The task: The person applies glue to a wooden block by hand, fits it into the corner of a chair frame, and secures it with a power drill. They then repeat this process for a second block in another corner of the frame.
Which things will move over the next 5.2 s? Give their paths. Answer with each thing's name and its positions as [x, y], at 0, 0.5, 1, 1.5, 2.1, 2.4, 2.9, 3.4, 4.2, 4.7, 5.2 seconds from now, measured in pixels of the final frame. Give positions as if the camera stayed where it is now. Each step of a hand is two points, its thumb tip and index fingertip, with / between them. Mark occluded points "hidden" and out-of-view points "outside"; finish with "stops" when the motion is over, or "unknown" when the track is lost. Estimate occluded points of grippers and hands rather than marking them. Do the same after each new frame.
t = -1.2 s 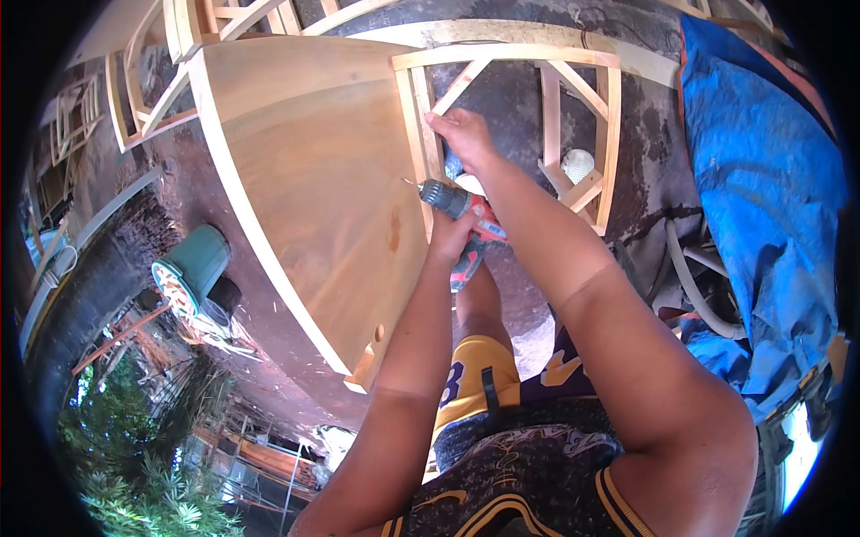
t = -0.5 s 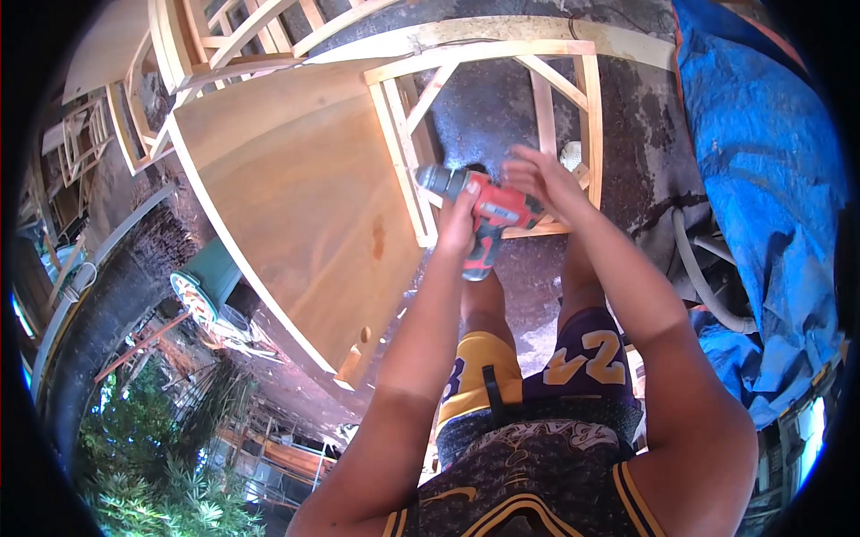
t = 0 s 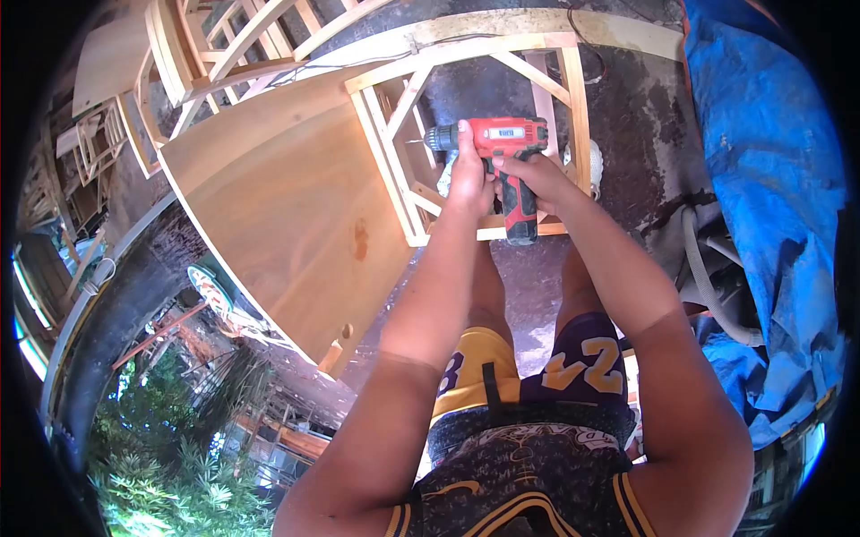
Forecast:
red cordless drill: [505, 150] [500, 138] [498, 142] [500, 138] [496, 135] [495, 135] [491, 135] [487, 134] [476, 152] stops
left hand: [462, 123]/[501, 133] [420, 91]/[390, 55] [419, 99]/[398, 62] [431, 88]/[415, 66] [431, 87]/[415, 65] [431, 86]/[416, 63] [430, 87]/[414, 65] [432, 87]/[415, 65] [433, 100]/[419, 74] stops
right hand: [497, 162]/[494, 164] [494, 142]/[487, 144] [493, 145]/[485, 148] [491, 145]/[483, 150] [487, 142]/[480, 145] [485, 142]/[477, 145] [480, 142]/[471, 145] [476, 144]/[472, 149] [465, 159]/[457, 160] [463, 165]/[457, 168] [467, 160]/[462, 163]

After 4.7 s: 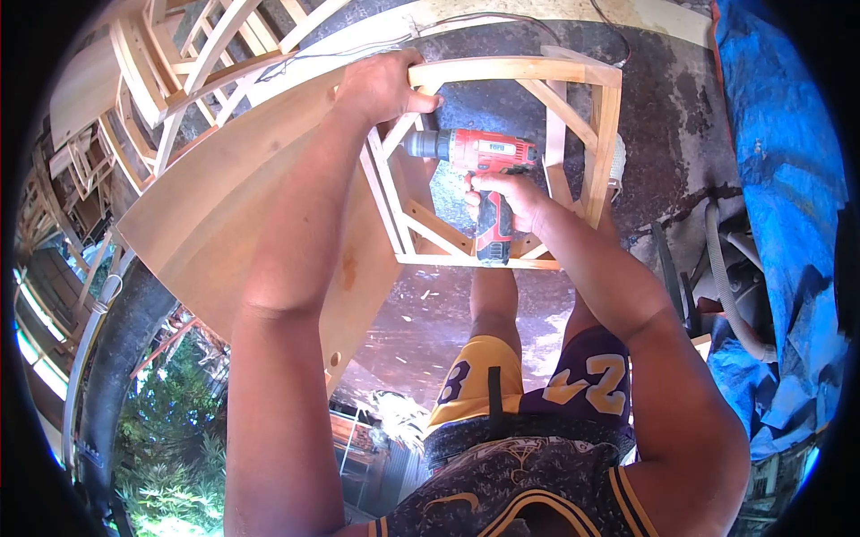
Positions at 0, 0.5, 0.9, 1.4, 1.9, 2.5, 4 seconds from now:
red cordless drill: [488, 162] [488, 157] [517, 164] [594, 262] [670, 413] [662, 424] [707, 482]
left hand: [435, 105]/[417, 67] [434, 105]/[416, 69] [433, 104]/[419, 67] [424, 104]/[411, 50] [665, 432]/[679, 406] [711, 421]/[717, 396] unknown
right hand: [473, 181]/[467, 183] [478, 174]/[473, 177] [507, 181]/[491, 179] [594, 301]/[587, 292] [665, 445]/[676, 423] [662, 427]/[664, 420] [725, 482]/[726, 475]

